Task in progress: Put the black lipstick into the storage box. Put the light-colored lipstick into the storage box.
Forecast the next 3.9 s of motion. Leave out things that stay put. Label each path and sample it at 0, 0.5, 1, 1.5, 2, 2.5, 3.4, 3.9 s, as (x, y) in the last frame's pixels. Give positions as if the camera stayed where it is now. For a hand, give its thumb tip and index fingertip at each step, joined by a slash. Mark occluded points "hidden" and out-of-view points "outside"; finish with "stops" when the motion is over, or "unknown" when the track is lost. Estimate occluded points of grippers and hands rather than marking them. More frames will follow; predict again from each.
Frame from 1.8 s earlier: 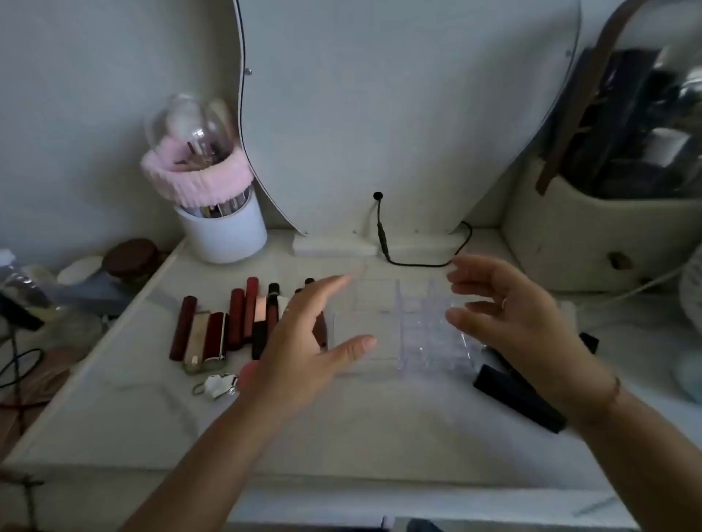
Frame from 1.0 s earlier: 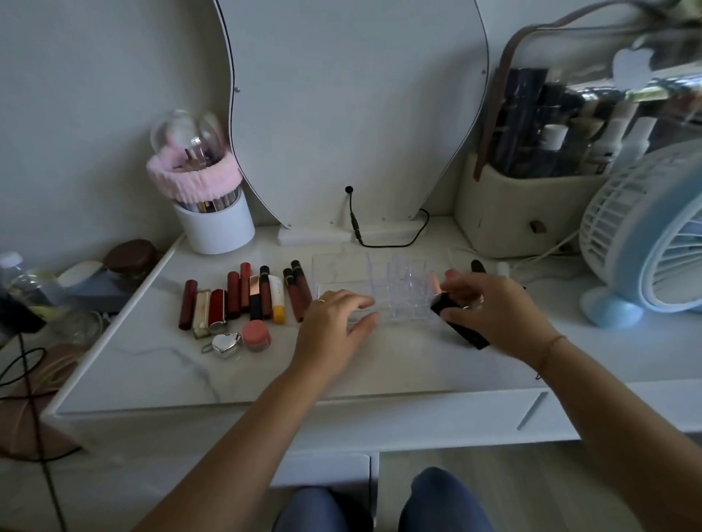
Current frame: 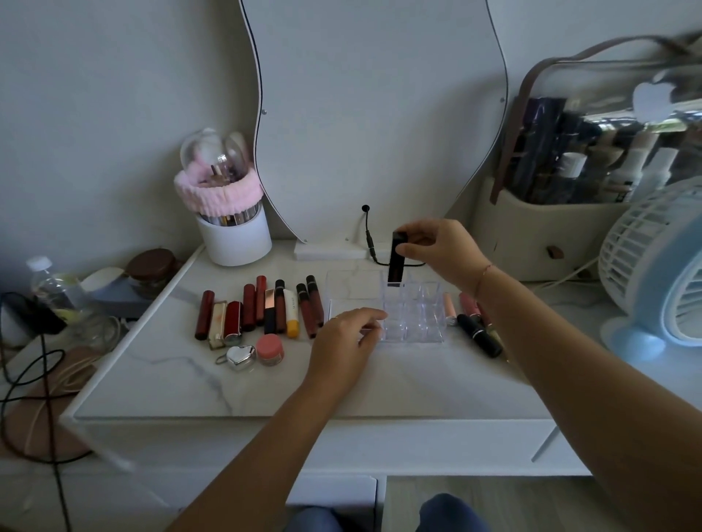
square black lipstick: (397, 258) (395, 282) stops
round black lipstick: (479, 336) (479, 336) (470, 324) (439, 251) (412, 253) (403, 276) stops
left hand: (375, 327)/(385, 311) (375, 326)/(383, 309) (379, 330)/(379, 323) (401, 272)/(390, 246) (391, 276)/(393, 258) (388, 276)/(391, 254) (387, 332)/(392, 315) (386, 331)/(391, 314)
right hand: (398, 249)/(394, 234) (403, 267)/(402, 252) (461, 323)/(481, 323) (436, 245)/(439, 238) (413, 251)/(414, 237) (402, 270)/(400, 262) (508, 290)/(518, 284) (507, 287)/(514, 280)

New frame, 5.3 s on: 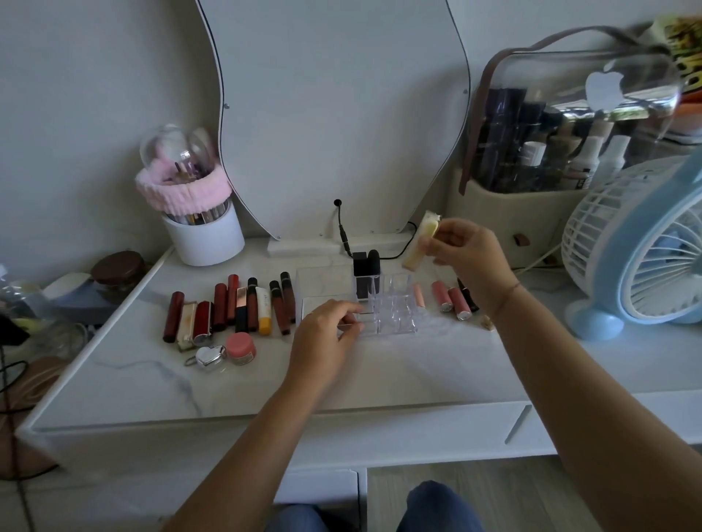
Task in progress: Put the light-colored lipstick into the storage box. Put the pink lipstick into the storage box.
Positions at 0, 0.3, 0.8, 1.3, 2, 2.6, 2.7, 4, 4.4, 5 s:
cream-gold lipstick: (421, 241) (393, 251) (392, 271) stops
peach-pink lipstick: (419, 296) (419, 296) (419, 296) (417, 295) (430, 308) (365, 307) stops
rose-pink lipstick: (442, 296) (442, 296) (442, 296) hidden hidden hidden hidden (400, 295) (395, 294) (385, 299)
left hand: (358, 323)/(362, 307) (356, 323)/(362, 306) (357, 323)/(363, 307) (358, 323)/(362, 306) (359, 322)/(361, 304) (360, 317)/(354, 290) (361, 318)/(356, 293) (360, 321)/(358, 298) (361, 320)/(358, 298) (374, 315)/(362, 290)
right hand: (420, 242)/(422, 232) (395, 252)/(394, 241) (414, 258)/(411, 246) (416, 300)/(406, 280) (432, 300)/(424, 279) (366, 292)/(361, 279) (366, 301)/(359, 288) (388, 317)/(391, 280) (384, 320)/(384, 275) (387, 300)/(377, 269)

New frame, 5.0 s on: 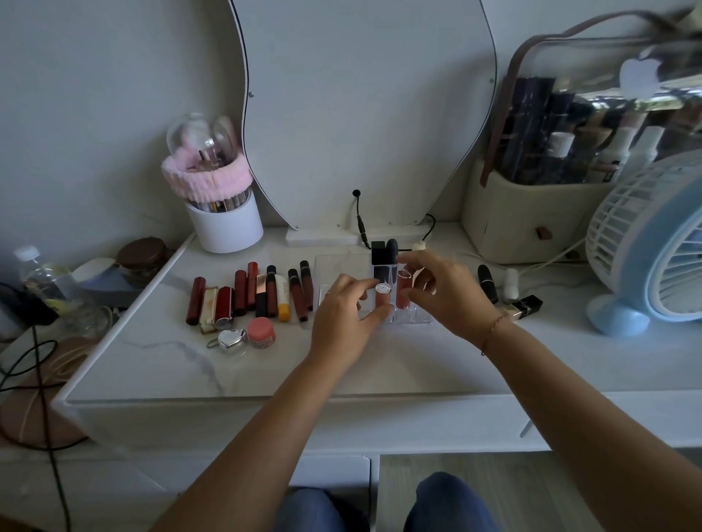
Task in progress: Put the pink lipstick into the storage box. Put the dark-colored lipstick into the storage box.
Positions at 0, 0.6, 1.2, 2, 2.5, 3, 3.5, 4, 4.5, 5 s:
peach-pink lipstick: (383, 299) (381, 287) (388, 280) (385, 302) stops
deep pink lipstick: (478, 294) (478, 294) hidden hidden (467, 287) (458, 284) (423, 301) stops
black and gold lipstick: (523, 308) (523, 308) (523, 308) (523, 308) (523, 308) (523, 308) (523, 308) (523, 308) (527, 320) (436, 256)
left hand: (392, 303)/(380, 280) (372, 288)/(367, 278) (373, 301)/(370, 286) (364, 312)/(370, 297) stops
right hand: (406, 289)/(396, 258) (403, 292)/(399, 274) (398, 270)/(394, 256) (426, 263)/(425, 251) (462, 286)/(464, 277) (454, 278)/(460, 262) (422, 296)/(418, 277) (501, 303)/(524, 279) (488, 322)/(504, 317) (437, 244)/(442, 235)

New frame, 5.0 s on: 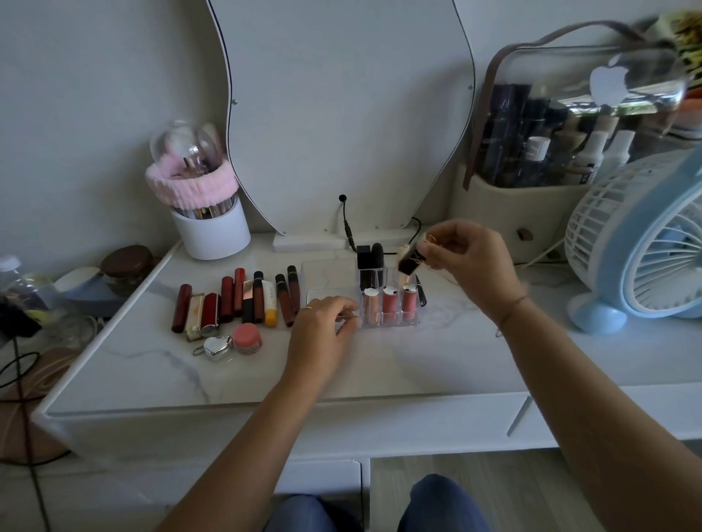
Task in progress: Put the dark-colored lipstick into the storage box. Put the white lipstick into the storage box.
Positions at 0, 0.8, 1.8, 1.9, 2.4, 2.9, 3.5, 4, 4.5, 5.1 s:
black and gold lipstick: (412, 259) (369, 274) stops
dark bullet-shaped lipstick: (421, 292) hidden (446, 303) (456, 307) (410, 249) (386, 270) stops
white lipstick: (492, 284) (492, 284) (492, 284) (492, 284) (492, 284) (492, 284) (505, 299) (514, 310) (437, 306) (433, 249)
right hand: (419, 246)/(424, 238) (374, 265)/(373, 251) (434, 296)/(437, 277) (441, 301)/(444, 285) (412, 229)/(414, 215) (383, 263)/(383, 249) (515, 303)/(525, 288) (508, 313)/(498, 299) (435, 314)/(439, 300) (427, 251)/(431, 239)

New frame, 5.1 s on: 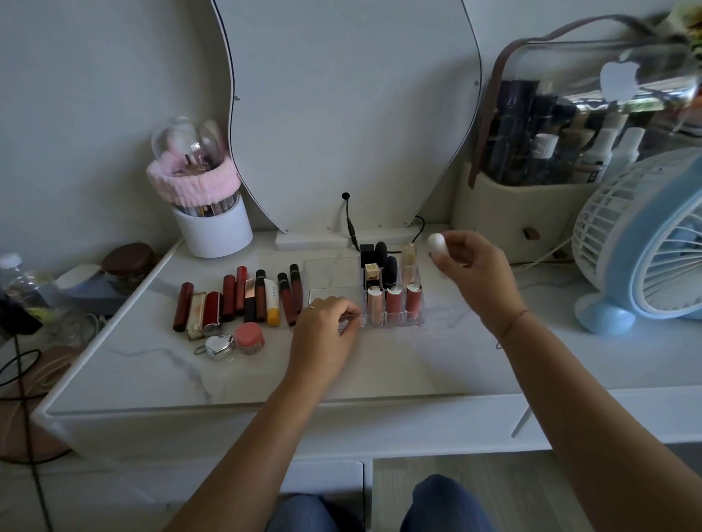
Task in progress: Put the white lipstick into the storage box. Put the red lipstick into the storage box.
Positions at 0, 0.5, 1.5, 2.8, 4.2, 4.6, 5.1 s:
white lipstick: (439, 248) (411, 263) (412, 273) stops
dark red lipstick tube: (183, 306) (183, 306) (183, 306) (181, 277) (310, 269) stops
left hand: (358, 318)/(360, 312) (357, 317)/(362, 310) (353, 311)/(352, 304) (181, 248)/(175, 243) (228, 255)/(223, 252) (230, 286)/(219, 276) (238, 277)/(229, 278)
right hand: (432, 250)/(436, 238) (409, 250)/(413, 240) (434, 272)/(429, 266) (435, 289)/(421, 295) (413, 305)/(415, 286) stops

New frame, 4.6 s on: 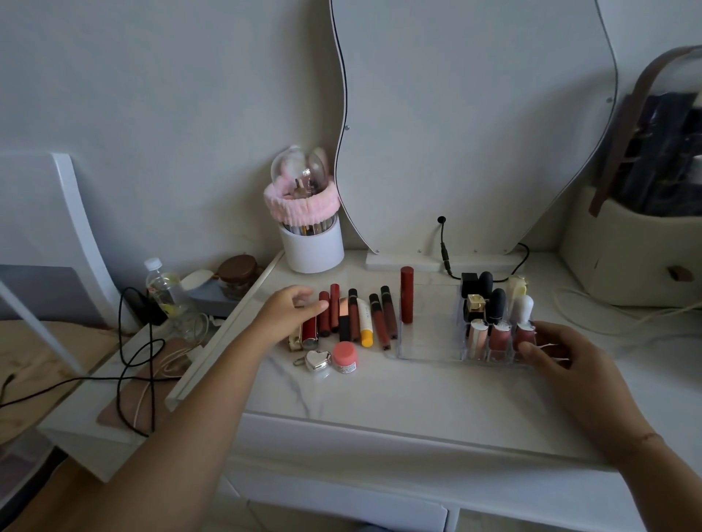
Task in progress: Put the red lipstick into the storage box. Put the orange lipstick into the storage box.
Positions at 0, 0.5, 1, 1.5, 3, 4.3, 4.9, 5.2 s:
red lipstick tube: (324, 314) (324, 315) (328, 263) (433, 262) (423, 296) stops
orange-red lipstick tube: (335, 306) (335, 306) (335, 306) (335, 306) (334, 310) (466, 236) (466, 283) (468, 283)
left hand: (325, 303)/(315, 291) (332, 294)/(322, 294) (324, 238)/(327, 234) (433, 241)/(433, 230) (347, 288)/(338, 290) (450, 218)/(449, 200) (460, 273)/(459, 256) (464, 271)/(462, 251)

